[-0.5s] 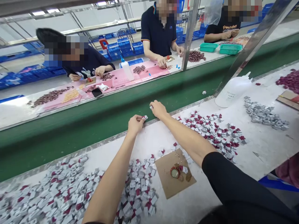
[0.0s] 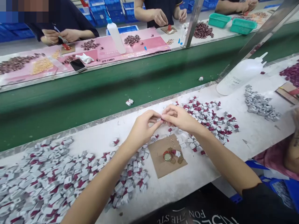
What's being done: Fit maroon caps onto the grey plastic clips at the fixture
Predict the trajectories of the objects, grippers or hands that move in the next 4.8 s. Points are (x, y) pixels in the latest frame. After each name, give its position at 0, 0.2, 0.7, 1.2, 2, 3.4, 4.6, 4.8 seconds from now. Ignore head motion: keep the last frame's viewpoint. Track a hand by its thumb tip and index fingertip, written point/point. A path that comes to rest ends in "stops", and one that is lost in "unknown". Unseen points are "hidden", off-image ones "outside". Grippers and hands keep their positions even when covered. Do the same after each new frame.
grey clip with maroon cap: (162, 118) (162, 135) (165, 141) (180, 148) (199, 165) (172, 181) (186, 161) (186, 159)
small grey plastic clip: hidden hidden (163, 116) (181, 135) (179, 157) (167, 180) (172, 152) (172, 150)
left hand: (162, 121)/(162, 120) (163, 137)/(161, 132) (167, 139)/(165, 137) (179, 145)/(177, 133) (188, 157)/(190, 155) (171, 184)/(167, 178) (177, 154)/(175, 147) (178, 153)/(176, 146)
right hand: (161, 116)/(164, 117) (170, 117)/(167, 118) (162, 118)/(161, 117) (178, 135)/(173, 136) (180, 162)/(192, 154) (177, 161)/(174, 163) (181, 151)/(181, 149) (181, 150)/(181, 148)

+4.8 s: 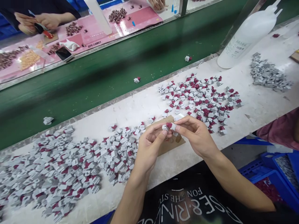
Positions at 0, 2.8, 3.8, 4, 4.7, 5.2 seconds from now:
grey clip with maroon cap: (171, 127) (95, 98) stops
grey clip with maroon cap: hidden hidden (187, 119) (170, 128) (171, 138) (178, 130)
left hand: (170, 129)/(170, 123) (126, 129)/(121, 120) (151, 125)/(149, 120) (159, 126)/(162, 121) (170, 140)/(173, 141) (150, 110)/(153, 104)
right hand: (174, 126)/(174, 125) (186, 49)/(187, 51) (183, 119)/(183, 118) (173, 126)/(170, 124) (173, 144)/(170, 141) (180, 131)/(178, 127)

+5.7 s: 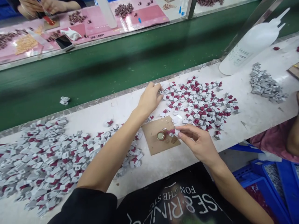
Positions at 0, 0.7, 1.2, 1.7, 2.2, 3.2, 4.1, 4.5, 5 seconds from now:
grey clip with maroon cap: (174, 133) (161, 138) (161, 138) (166, 130) (170, 123) (168, 120) (58, 95) stops
small grey plastic clip: hidden (146, 120) (147, 123) (153, 126) (161, 122) (164, 119) hidden hidden hidden
left hand: (160, 95)/(163, 92) (150, 118)/(148, 119) (152, 124)/(150, 121) (162, 126)/(153, 126) (169, 126)/(160, 121) (170, 124)/(165, 119) (146, 95)/(144, 91) (148, 122)/(148, 113) (133, 130)/(133, 123)
right hand: (177, 133)/(174, 130) (169, 138)/(163, 138) (168, 137)/(165, 136) (174, 128)/(176, 125) (174, 122)/(174, 120) (170, 121)/(168, 119) (185, 111)/(179, 108) (181, 118)/(176, 114) (181, 121)/(176, 117)

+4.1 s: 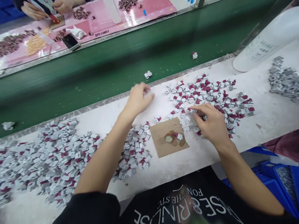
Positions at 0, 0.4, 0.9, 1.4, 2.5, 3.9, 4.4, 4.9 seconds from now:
grey clip with maroon cap: hidden (188, 118) (185, 122) (185, 124) (173, 143) (178, 133) (162, 140) (136, 82)
small grey plastic clip: hidden hidden hidden hidden (162, 119) (175, 124) (165, 131) hidden
left hand: (153, 95)/(152, 91) (156, 123)/(155, 114) (141, 131)/(141, 125) (153, 131)/(153, 126) (165, 119)/(161, 114) (181, 129)/(180, 124) (169, 135)/(171, 131) (142, 84)/(143, 84)
right hand: (195, 113)/(188, 109) (192, 121)/(186, 116) (192, 124)/(186, 120) (190, 124)/(185, 120) (178, 142)/(169, 141) (182, 126)/(181, 123) (170, 133)/(166, 129) (162, 124)/(162, 124)

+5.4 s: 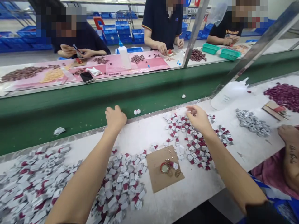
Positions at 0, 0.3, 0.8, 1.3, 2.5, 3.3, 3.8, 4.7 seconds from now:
grey clip with maroon cap: (138, 122) (145, 128) (160, 139) hidden hidden hidden hidden hidden
grey clip with maroon cap: hidden hidden hidden (191, 142) (188, 153) (184, 151) (186, 146) (178, 167)
left hand: (121, 114)/(121, 110) (116, 116)/(119, 113) (164, 141)/(164, 137) (154, 152)/(154, 146) (163, 146)/(162, 140) (153, 116)/(156, 114) (163, 124)/(165, 120) (164, 155)/(161, 149)
right hand: (186, 112)/(184, 108) (174, 96)/(177, 93) (160, 134)/(158, 136) (190, 143)/(187, 140) (188, 154)/(186, 149) (185, 153)/(183, 151) (185, 149)/(185, 145) (180, 168)/(178, 163)

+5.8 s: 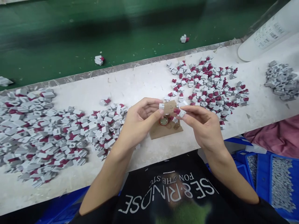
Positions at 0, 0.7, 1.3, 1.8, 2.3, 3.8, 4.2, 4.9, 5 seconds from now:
grey clip with maroon cap: (180, 113) (184, 106) (148, 30) (117, 33) (76, 38) stops
small grey plastic clip: (162, 106) (174, 108) hidden hidden hidden hidden hidden hidden hidden
grey clip with maroon cap: hidden hidden hidden hidden (182, 90) (172, 120) (168, 121) (177, 106) (180, 100)
small grey plastic clip: hidden hidden hidden hidden hidden hidden (164, 68) (159, 84) (161, 86)
left hand: (166, 111)/(164, 105) (182, 112)/(180, 107) (145, 55)/(143, 53) (142, 51)/(138, 38) (152, 55)/(155, 56) (164, 68)/(168, 65) (163, 74)/(166, 66) (163, 86)/(161, 81) (165, 88)/(165, 82)
right hand: (180, 114)/(180, 110) (180, 111)/(178, 108) (184, 90)/(182, 85) (186, 91)/(183, 88) (181, 91)/(179, 90) (175, 122)/(173, 119) (171, 123)/(169, 123) (179, 109)/(178, 102) (181, 103)/(180, 97)

